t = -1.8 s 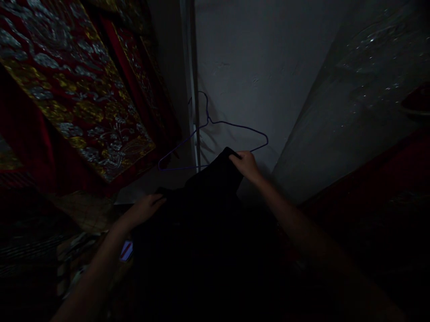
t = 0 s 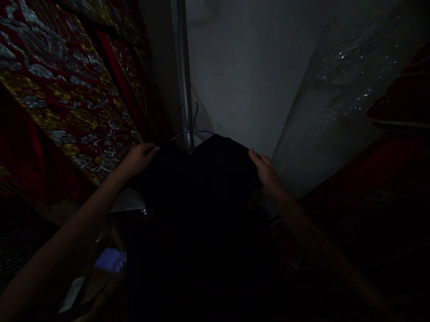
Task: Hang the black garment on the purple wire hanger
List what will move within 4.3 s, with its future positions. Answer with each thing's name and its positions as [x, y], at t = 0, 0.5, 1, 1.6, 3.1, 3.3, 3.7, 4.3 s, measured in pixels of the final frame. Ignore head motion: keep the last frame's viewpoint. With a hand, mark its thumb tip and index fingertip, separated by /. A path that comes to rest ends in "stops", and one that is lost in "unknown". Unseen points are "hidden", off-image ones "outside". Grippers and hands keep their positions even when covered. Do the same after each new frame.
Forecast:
black garment: [196, 219] [186, 238] [182, 242] [192, 219] [195, 220] [196, 220] [196, 220] [199, 224]
purple wire hanger: [196, 142] [175, 169] [170, 180] [190, 147] stops
left hand: [160, 150]/[160, 154] [184, 154]/[191, 157] [171, 171]/[164, 162] [182, 187]/[186, 177] [200, 212]/[204, 209] [198, 210]/[203, 207] [188, 187]/[195, 189] [181, 141]/[188, 142]
right hand: [248, 147]/[238, 153] [219, 240]/[212, 230] [218, 178]/[219, 184] [236, 142]/[233, 147] [204, 217]/[203, 215] [203, 216]/[203, 218] [205, 216]/[208, 222] [195, 180]/[196, 171]

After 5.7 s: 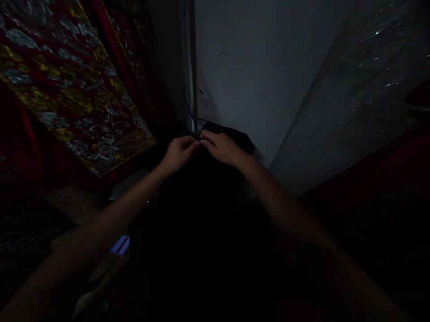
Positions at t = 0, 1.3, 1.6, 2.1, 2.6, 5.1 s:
black garment: [200, 215] [212, 215] [185, 235] [190, 240] [203, 237] [198, 204]
right hand: [202, 142]/[200, 144] [256, 160]/[256, 162] [220, 175]/[219, 174] [189, 172]/[191, 181] [207, 186]/[203, 190] [267, 112]/[238, 130]

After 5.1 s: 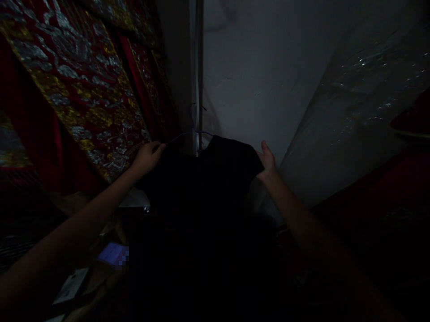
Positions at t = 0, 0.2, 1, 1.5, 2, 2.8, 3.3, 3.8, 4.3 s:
black garment: [200, 215] [204, 211] [175, 235] [193, 214] [189, 219] [187, 220] [200, 221] stops
purple wire hanger: [198, 144] [192, 140] [182, 179] [203, 142] [204, 149] stops
left hand: [167, 144]/[166, 151] [173, 140]/[170, 142] [204, 168]/[200, 150] [178, 200]/[175, 193] [182, 223]/[180, 221] [171, 223]/[157, 214] [206, 228]/[202, 218] [210, 221]/[202, 208] [206, 220]/[203, 213]
right hand: [267, 129]/[240, 144] [268, 120]/[231, 136] [201, 190]/[205, 157] [221, 163]/[231, 134] [216, 193]/[213, 206] [200, 220]/[202, 230] [204, 217]/[206, 226] [215, 217]/[216, 222] [210, 198]/[208, 206]

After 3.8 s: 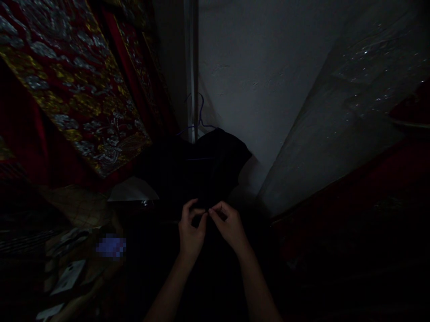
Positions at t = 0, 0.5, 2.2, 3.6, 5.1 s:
black garment: [198, 215] [194, 215] [187, 218] [181, 237] [192, 230]
purple wire hanger: [200, 140] [200, 140] [200, 140] [200, 140] [209, 143]
right hand: [210, 209]/[211, 214] [205, 191]/[203, 199] [211, 190]/[209, 198] [215, 157]/[219, 163] [225, 166]/[223, 172]

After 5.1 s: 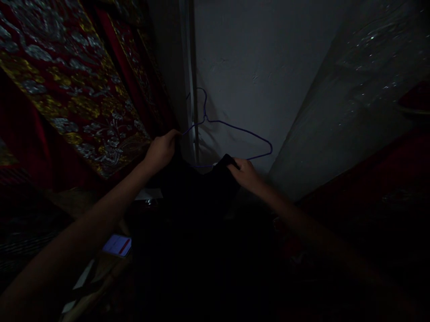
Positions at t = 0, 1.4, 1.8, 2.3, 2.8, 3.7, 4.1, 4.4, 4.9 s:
black garment: [196, 228] [203, 210] [198, 216] [171, 232] [195, 205] [198, 210] [198, 211] [199, 214] [202, 213]
purple wire hanger: [210, 141] [200, 135] [184, 135] [156, 168] [188, 124] [197, 136] stops
left hand: [173, 139]/[181, 135] [182, 126]/[185, 123] [189, 120]/[198, 132] [156, 161]/[150, 173] [172, 159]/[176, 154] [202, 213]/[201, 206] [205, 217]/[194, 200] [209, 222]/[201, 207] [210, 223]/[204, 212]
right hand: [227, 163]/[225, 170] [238, 148]/[233, 149] [223, 177]/[212, 167] [215, 166]/[212, 157] [237, 116]/[230, 121] [205, 215]/[207, 214] [204, 213]/[209, 220] [207, 216]/[213, 223] [208, 216]/[214, 221]

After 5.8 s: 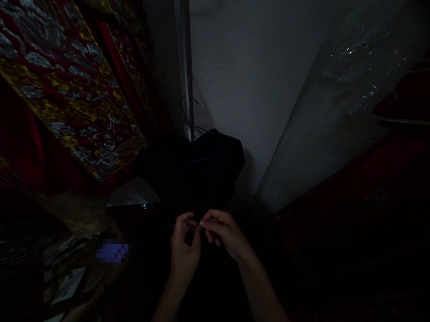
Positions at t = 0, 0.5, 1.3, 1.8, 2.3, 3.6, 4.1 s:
black garment: [195, 215] [194, 215] [193, 215] [193, 217] [185, 225] [183, 233] [191, 221]
left hand: [200, 224]/[194, 215] [202, 217]/[199, 213] [189, 178]/[190, 176] [184, 137]/[185, 140] unknown
right hand: [200, 220]/[202, 225] [195, 143]/[195, 148] [199, 141]/[200, 146] [194, 151]/[197, 156] [200, 198]/[203, 204] [203, 151]/[211, 160] [215, 149]/[223, 157]

